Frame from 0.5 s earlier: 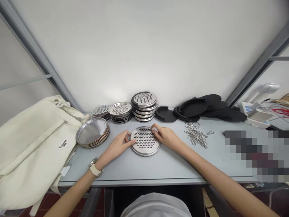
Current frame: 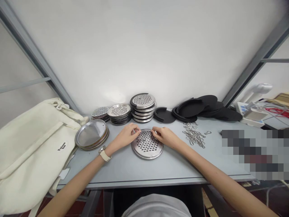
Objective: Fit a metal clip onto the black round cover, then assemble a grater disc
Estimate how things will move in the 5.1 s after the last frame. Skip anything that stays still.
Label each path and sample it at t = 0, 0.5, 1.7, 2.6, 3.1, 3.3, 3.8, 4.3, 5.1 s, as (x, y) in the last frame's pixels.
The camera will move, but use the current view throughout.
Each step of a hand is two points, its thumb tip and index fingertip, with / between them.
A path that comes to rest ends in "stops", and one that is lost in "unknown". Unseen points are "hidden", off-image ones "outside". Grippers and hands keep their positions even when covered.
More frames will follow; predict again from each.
perforated steel grater disc: (147, 143) (148, 144) (152, 152) (156, 145) (152, 142) (150, 143) (148, 141) stops
black round cover: (164, 115) (163, 115) (148, 136) (125, 142) (135, 145) (133, 145) (134, 148) (135, 150) (135, 151)
left hand: (140, 131)/(140, 133) (141, 130)/(142, 132) (141, 129)/(139, 134) (123, 130)/(123, 131) (137, 129)/(135, 135) (136, 130)/(137, 132) (137, 129)/(134, 136) (138, 129)/(136, 135) (137, 130)/(136, 134)
right hand: (152, 132)/(154, 136) (164, 114)/(164, 116) (153, 151)/(156, 149) (159, 133)/(166, 136) (159, 133)/(163, 134) (160, 136)/(159, 134) (162, 149)/(152, 126) (161, 149)/(150, 125) (162, 146)/(153, 125)

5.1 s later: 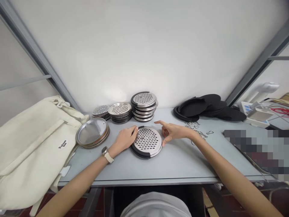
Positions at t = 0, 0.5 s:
right hand: (163, 145)/(154, 124) (174, 123)/(174, 123)

